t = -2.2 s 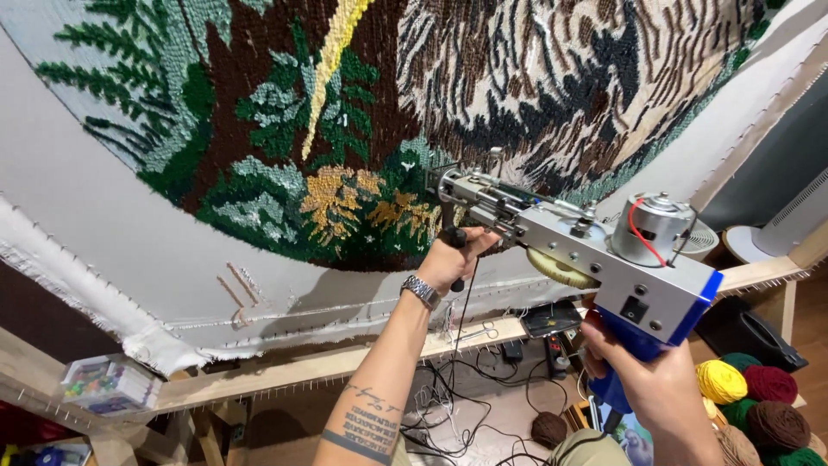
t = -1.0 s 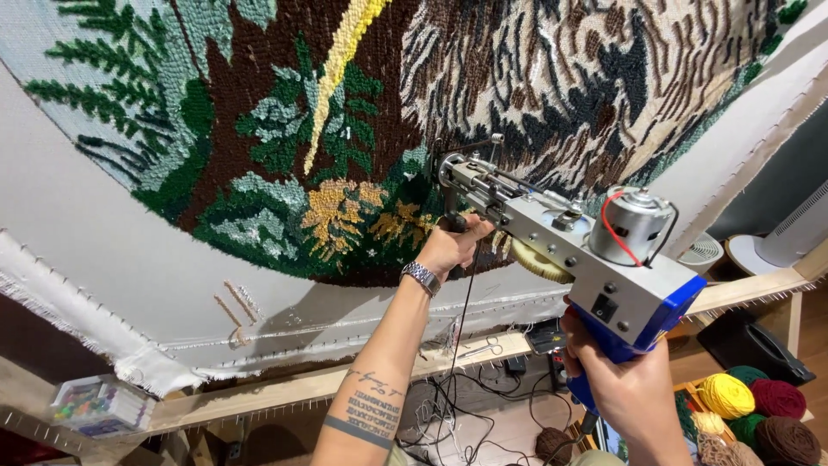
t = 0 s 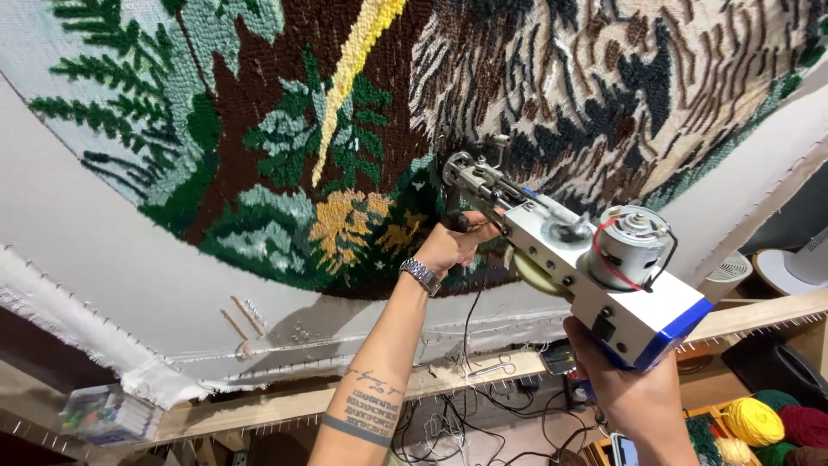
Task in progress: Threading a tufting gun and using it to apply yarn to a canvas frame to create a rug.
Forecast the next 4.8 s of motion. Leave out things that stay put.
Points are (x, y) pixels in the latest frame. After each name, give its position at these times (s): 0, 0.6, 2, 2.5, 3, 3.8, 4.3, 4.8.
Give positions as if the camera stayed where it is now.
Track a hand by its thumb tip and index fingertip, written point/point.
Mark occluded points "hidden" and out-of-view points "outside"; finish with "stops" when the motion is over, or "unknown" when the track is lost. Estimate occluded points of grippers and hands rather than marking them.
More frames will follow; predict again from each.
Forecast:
silver and blue tufting gun: (580, 274) (678, 325) (578, 279) (563, 277) (575, 265) (680, 326) (652, 313) (645, 301)
left hand: (484, 247)/(496, 225) (548, 270)/(542, 267) (499, 246)/(497, 246) (486, 236)/(478, 228) (492, 227)/(495, 231) (526, 286)/(546, 268) (540, 287)/(545, 275) (535, 277)/(535, 267)
right hand: (571, 325)/(583, 347) (669, 392)/(682, 381) (566, 370)/(587, 350) (530, 334)/(531, 350) (549, 330)/(544, 321) (665, 405)/(658, 381) (645, 394)/(646, 375) (635, 385)/(627, 362)

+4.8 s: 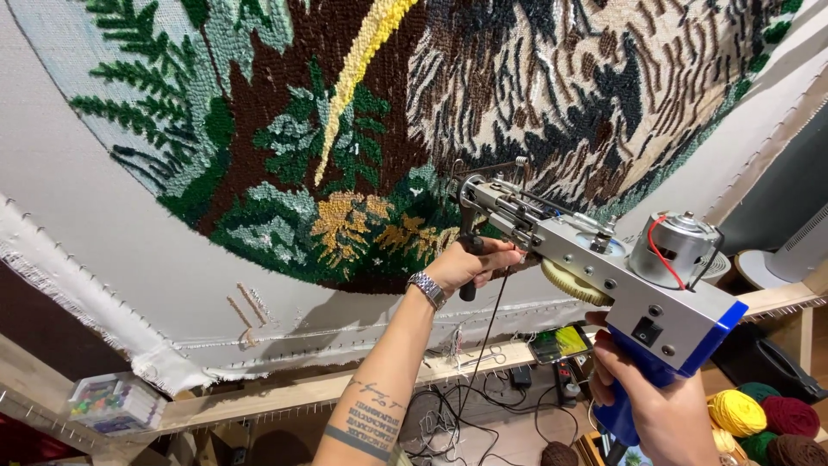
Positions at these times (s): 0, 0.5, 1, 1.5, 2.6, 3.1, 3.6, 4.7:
silver and blue tufting gun: (611, 277) (592, 265) (556, 256) (567, 251) (659, 304) (668, 304) (661, 305) (651, 308)
left hand: (515, 259)/(517, 252) (507, 247)/(508, 245) (485, 223)/(479, 225) (488, 214)/(488, 222) (540, 252)/(542, 261) (477, 208)/(464, 196) (440, 183)/(442, 179) (445, 180)/(445, 175)
right hand: (600, 348)/(594, 330) (577, 332)/(577, 322) (531, 307)/(529, 295) (545, 308)/(542, 298) (641, 368)/(645, 344) (651, 370)/(657, 351) (647, 369)/(650, 341) (640, 372)/(637, 343)

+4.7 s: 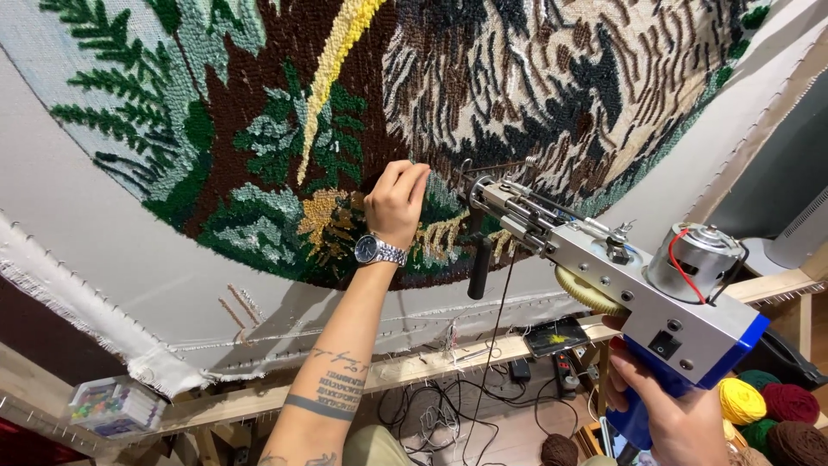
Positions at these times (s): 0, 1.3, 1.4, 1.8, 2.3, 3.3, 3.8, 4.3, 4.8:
silver and blue tufting gun: (626, 291) (596, 273) (594, 273) (584, 264) (536, 253) (542, 236) (576, 253) (640, 290) (596, 275)
left hand: (425, 173)/(425, 168) (501, 257)/(508, 260) (500, 256)/(498, 271) (499, 253)/(493, 262) (477, 226)/(478, 226) (475, 207)/(476, 217) (486, 235)/(493, 236) (520, 255)/(531, 256) (506, 268)/(512, 268)
right hand: (616, 354)/(614, 326) (586, 341)/(585, 323) (586, 341)/(583, 322) (567, 327)/(570, 309) (512, 327)/(523, 306) (516, 292)/(519, 290) (561, 317)/(561, 311) (628, 361)/(629, 345) (588, 346)/(590, 328)

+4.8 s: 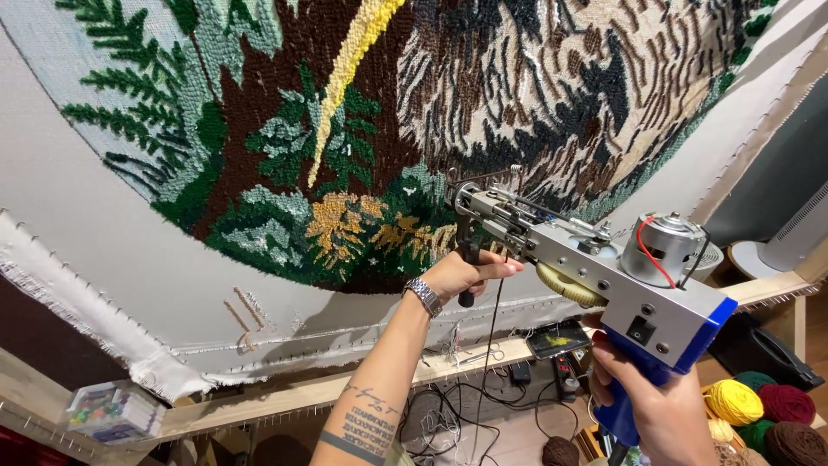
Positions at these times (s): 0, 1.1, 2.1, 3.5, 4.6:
silver and blue tufting gun: (605, 278) (596, 289) (528, 275) (548, 260) (596, 280)
left hand: (513, 271)/(519, 271) (510, 277)/(493, 285) (473, 240)/(473, 240) (471, 245)/(480, 235) (507, 253)/(514, 254)
right hand: (599, 350)/(600, 331) (590, 354)/(588, 337) (518, 325)/(522, 307) (531, 313)/(533, 297) (591, 343)/(584, 316)

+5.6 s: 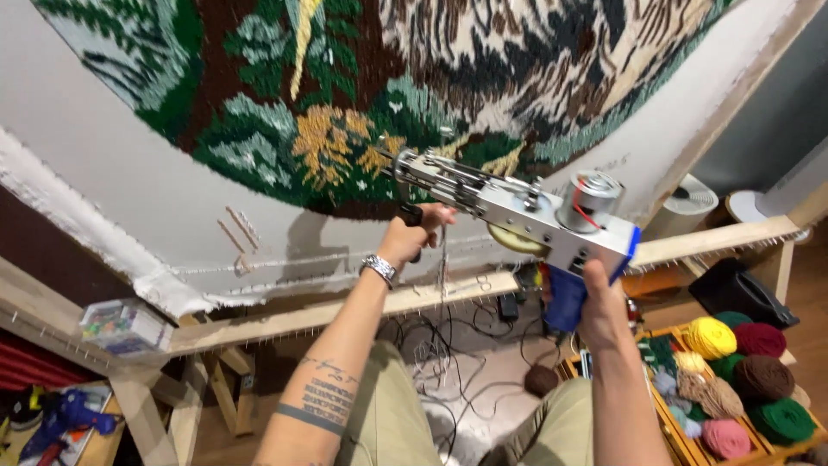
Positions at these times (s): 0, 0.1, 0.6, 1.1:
silver and blue tufting gun: (537, 220) (520, 232) (479, 291) (476, 322)
left hand: (446, 217)/(448, 209) (437, 225)/(438, 224) (402, 294)/(404, 295) (396, 320)/(402, 332)
right hand: (595, 258)/(570, 250) (576, 269)/(560, 258) (520, 322)/(515, 295) (511, 353)/(504, 329)

